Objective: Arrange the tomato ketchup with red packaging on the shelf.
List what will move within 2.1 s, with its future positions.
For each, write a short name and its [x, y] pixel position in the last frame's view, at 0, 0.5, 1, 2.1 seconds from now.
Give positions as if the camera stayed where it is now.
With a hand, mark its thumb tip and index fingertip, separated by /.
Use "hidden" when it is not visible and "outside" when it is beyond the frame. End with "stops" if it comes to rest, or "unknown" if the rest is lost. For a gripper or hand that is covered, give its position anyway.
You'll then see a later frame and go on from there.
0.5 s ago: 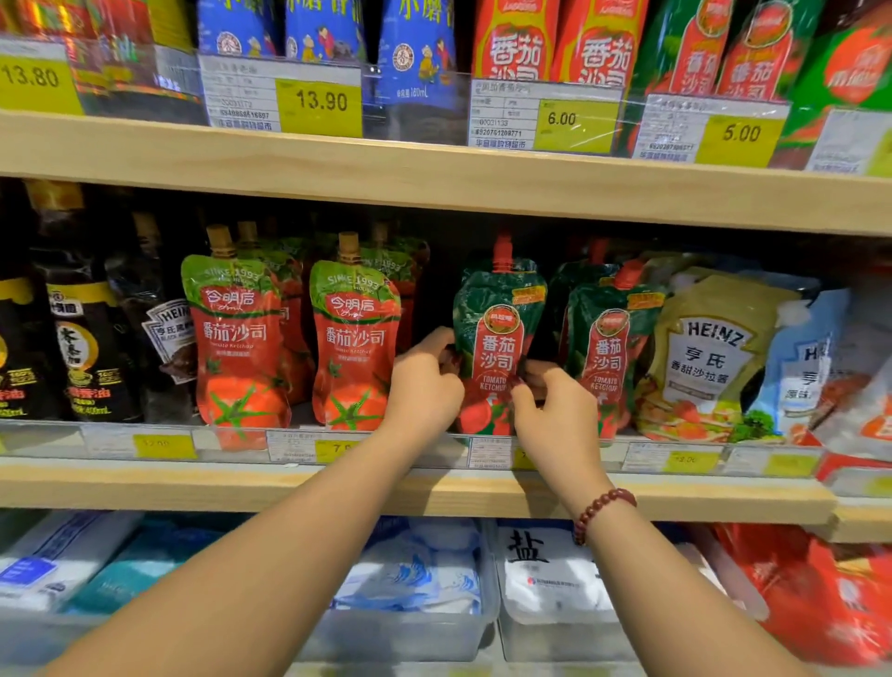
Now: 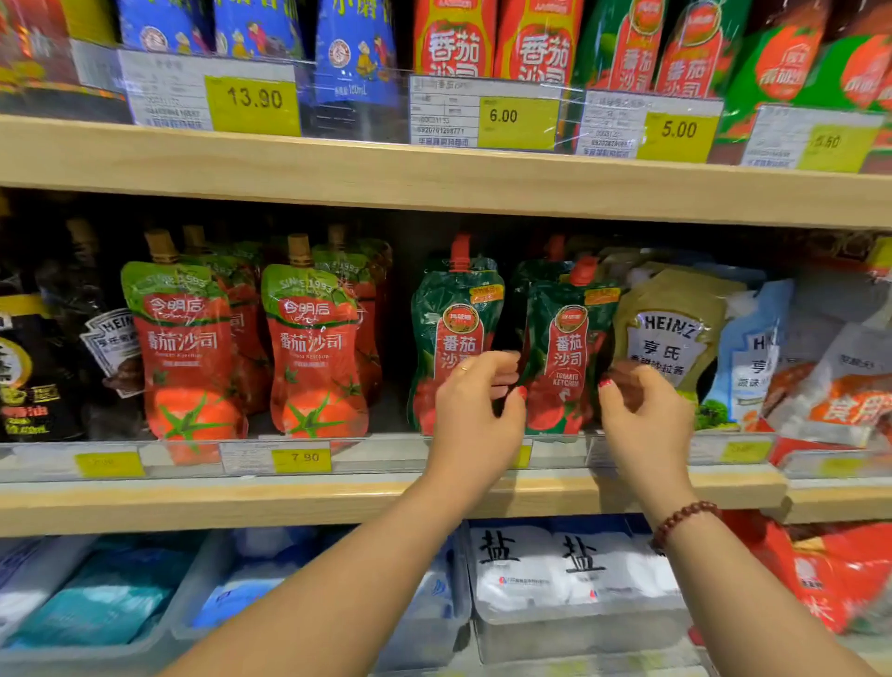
left hand: [514, 387]/[519, 350] [540, 400]/[526, 345] [419, 430]/[426, 405] [214, 309]/[219, 303]
right hand: [611, 379]/[610, 368] [594, 378]/[593, 363] [486, 426]/[484, 398] [389, 340]/[386, 331]

